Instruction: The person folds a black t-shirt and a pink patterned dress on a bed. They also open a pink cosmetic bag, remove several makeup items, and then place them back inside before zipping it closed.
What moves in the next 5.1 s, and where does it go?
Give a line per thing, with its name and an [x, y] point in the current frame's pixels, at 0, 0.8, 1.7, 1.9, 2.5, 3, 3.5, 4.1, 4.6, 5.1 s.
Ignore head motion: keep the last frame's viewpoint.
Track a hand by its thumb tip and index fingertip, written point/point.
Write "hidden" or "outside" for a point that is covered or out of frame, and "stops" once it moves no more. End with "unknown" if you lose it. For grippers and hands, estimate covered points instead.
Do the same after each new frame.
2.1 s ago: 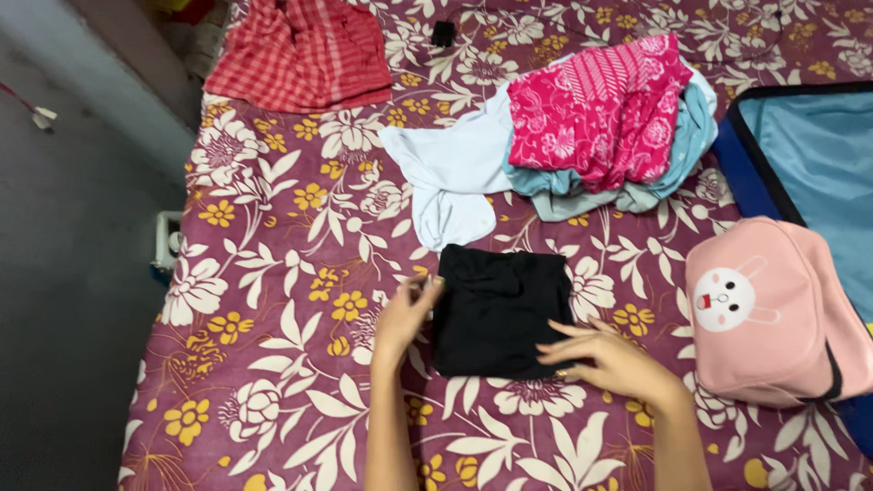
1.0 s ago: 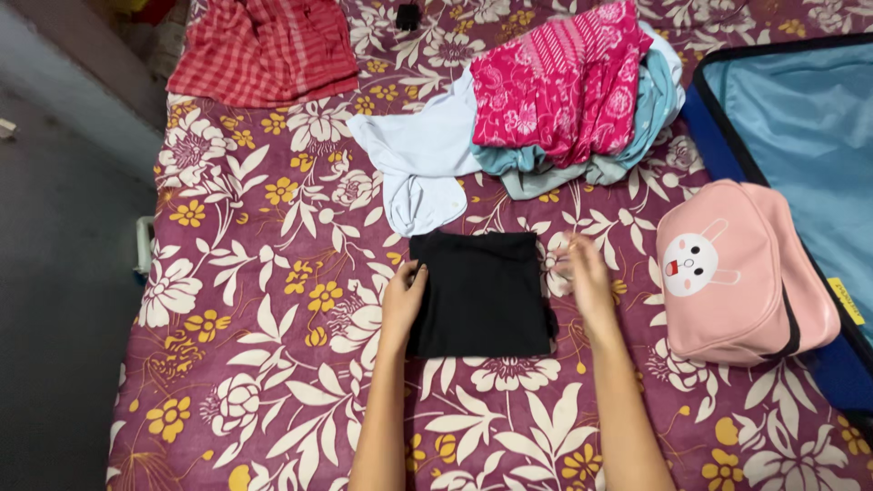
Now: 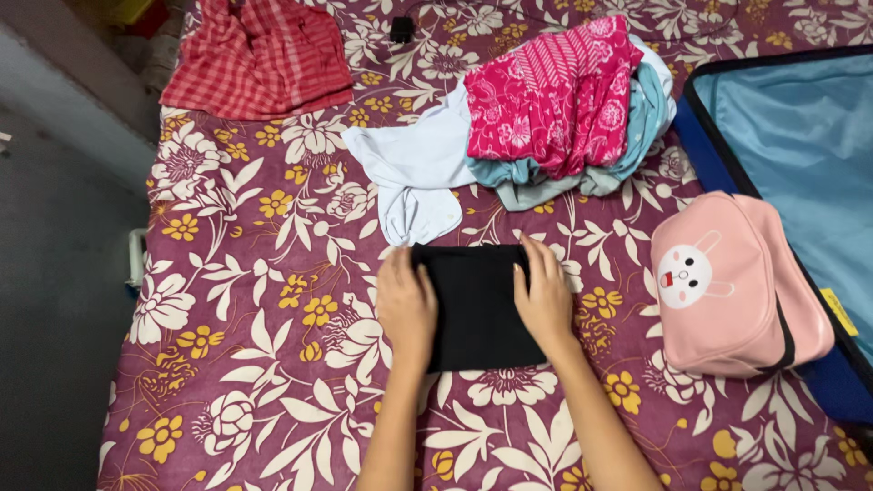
black t-shirt: [476, 307] [475, 308] [466, 315] [465, 322] [471, 319] [469, 324] [449, 293] [324, 254] stops
pink patterned dress: [551, 100] [551, 100] [551, 100] [551, 100] [551, 100] [551, 100] [551, 100] [551, 100] [559, 109] [506, 285]
left hand: [425, 268]/[408, 245] [470, 283]/[450, 249] [427, 289]/[395, 268] [421, 296]/[385, 272] [470, 301]/[450, 266] [436, 299]/[402, 297] [400, 271]/[377, 260] [493, 167]/[510, 114] [505, 164]/[529, 133] [453, 354]/[475, 327]
right hand: [515, 267]/[522, 237] [484, 286]/[489, 249] [500, 288]/[514, 263] [508, 282]/[516, 251] [479, 297]/[484, 261] [505, 297]/[526, 279] [501, 287]/[506, 260] [515, 277]/[510, 257] [576, 244]/[555, 238] [585, 296]/[592, 278]

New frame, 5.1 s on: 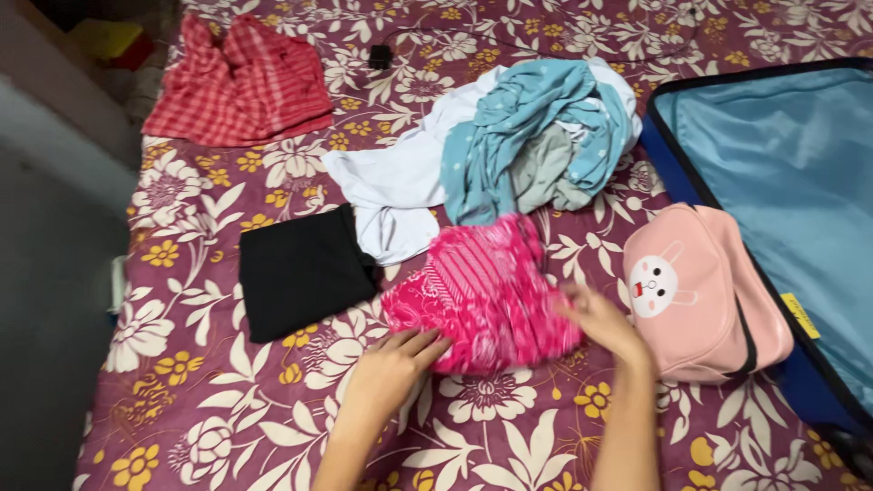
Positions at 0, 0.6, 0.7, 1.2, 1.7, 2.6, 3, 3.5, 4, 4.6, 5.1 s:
pink patterned dress: [482, 297] [472, 322] [474, 326] [480, 372] [481, 366] [469, 361] [468, 359] [468, 358] [468, 325] [465, 334] [466, 334]
left hand: [426, 366]/[448, 338] [424, 303]/[419, 269] [422, 318]/[423, 291] [417, 320]/[389, 309] [427, 276]/[428, 264] [396, 280]/[371, 255] [456, 307]/[441, 276] [447, 279]/[435, 215] [433, 223]/[425, 175] [404, 353]/[383, 330] [403, 350]/[382, 331]
right hand: [558, 307]/[566, 289] [492, 284]/[495, 254] [509, 307]/[509, 298] [554, 302]/[560, 298] [523, 264]/[532, 239] [507, 261]/[517, 238] [496, 289]/[512, 243] [478, 271]/[487, 239] [489, 221]/[512, 174] [525, 337]/[536, 308] [517, 338]/[529, 311]

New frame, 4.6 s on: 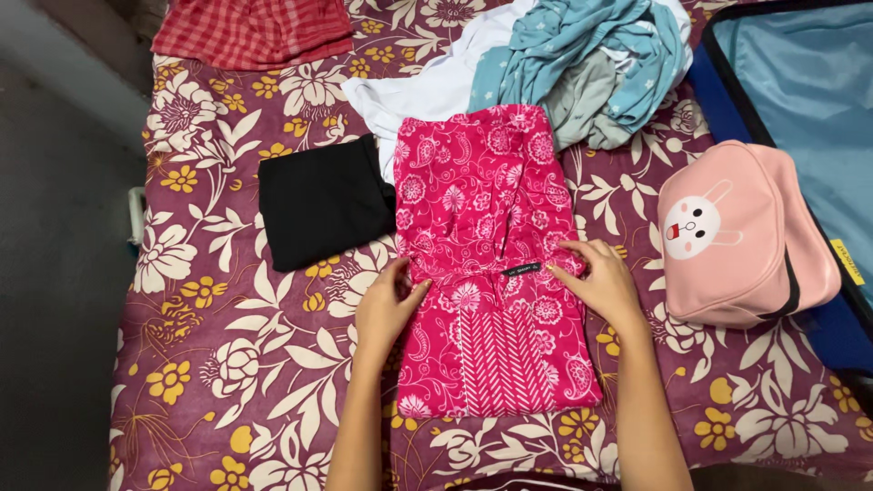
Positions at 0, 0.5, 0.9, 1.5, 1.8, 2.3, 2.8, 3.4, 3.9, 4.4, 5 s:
pink patterned dress: [490, 266] [490, 266] [491, 267] [492, 269] [493, 282] [493, 306] [494, 301] [496, 303] [494, 305] [497, 303] [498, 328]
left hand: [427, 284]/[405, 261] [425, 281]/[404, 261] [427, 269]/[402, 243] [434, 163]/[395, 131] [409, 182]/[410, 172] [396, 241]/[412, 235] [411, 259]/[432, 223] [406, 241]/[394, 224] [423, 281]/[410, 246] [422, 306]/[416, 297] [408, 244]/[394, 245]
right hand: [552, 270]/[564, 241] [543, 272]/[557, 245] [546, 263]/[556, 235] [514, 154]/[541, 118] [558, 187]/[544, 178] [583, 231]/[558, 222] [579, 241]/[564, 220] [571, 233]/[598, 216] [558, 287]/[565, 246] [580, 313]/[567, 302] [580, 215]/[581, 214]

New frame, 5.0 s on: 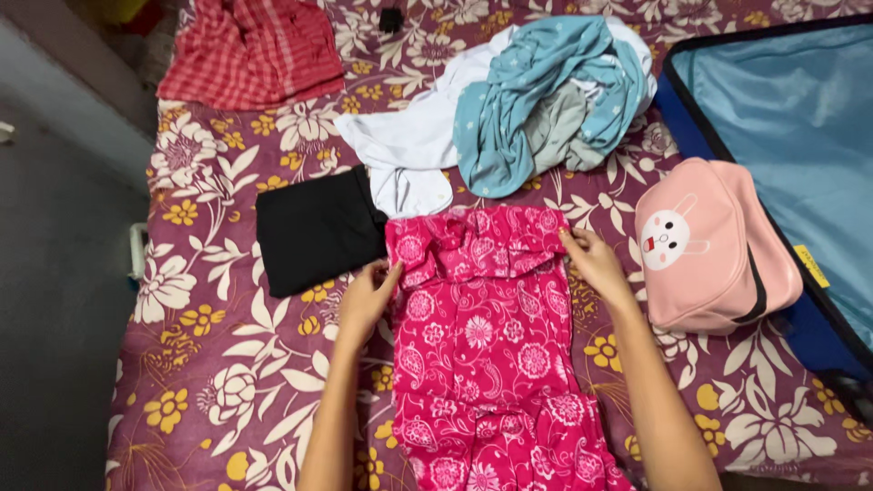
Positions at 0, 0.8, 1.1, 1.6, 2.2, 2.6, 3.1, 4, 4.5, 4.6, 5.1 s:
pink patterned dress: [488, 348] [478, 314] [479, 312] [483, 330] [480, 353] [472, 356] [480, 333] [483, 312] [469, 293] [471, 294] [473, 305]
left hand: [399, 268]/[386, 270] [417, 221]/[376, 184] [437, 229]/[436, 183] [420, 262]/[431, 235] [416, 358]/[433, 323] [408, 450]/[417, 396] [432, 439]/[437, 380] [395, 336]/[404, 331] [395, 290]/[376, 270] [401, 288]/[376, 260] [452, 289]/[428, 253]
right hand: [562, 237]/[564, 237] [532, 188]/[547, 197] [541, 193]/[539, 195] [553, 259]/[563, 226] [558, 339]/[562, 284] [572, 417]/[540, 391] [543, 315]/[533, 301] [564, 316]/[554, 291] [534, 260]/[558, 222] [527, 261]/[553, 222] [495, 275]/[500, 234]

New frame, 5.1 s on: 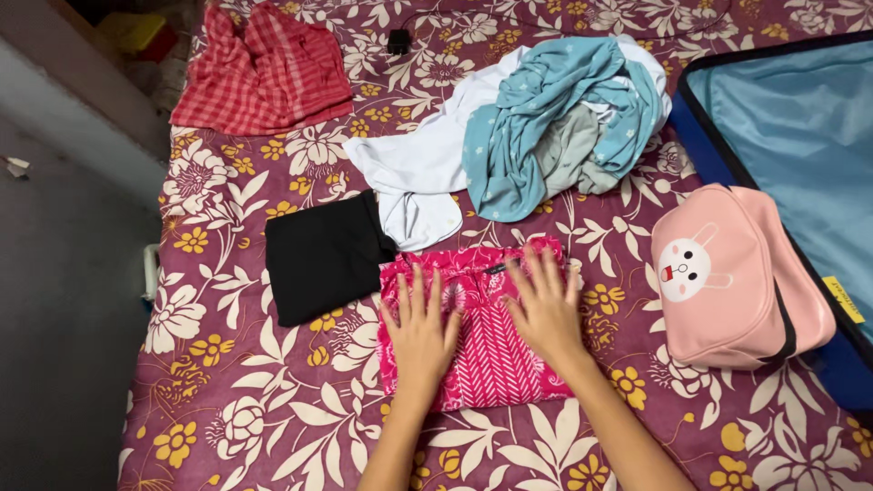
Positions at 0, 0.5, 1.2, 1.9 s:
pink patterned dress: [482, 325] [478, 324] [439, 297] [299, 247]
left hand: [459, 312]/[434, 274] [395, 299]/[364, 298] [373, 289]/[341, 271] [486, 278]/[468, 242]
right hand: [504, 296]/[509, 254] [538, 283]/[571, 253] [492, 269]/[509, 220] [494, 293]/[493, 259]

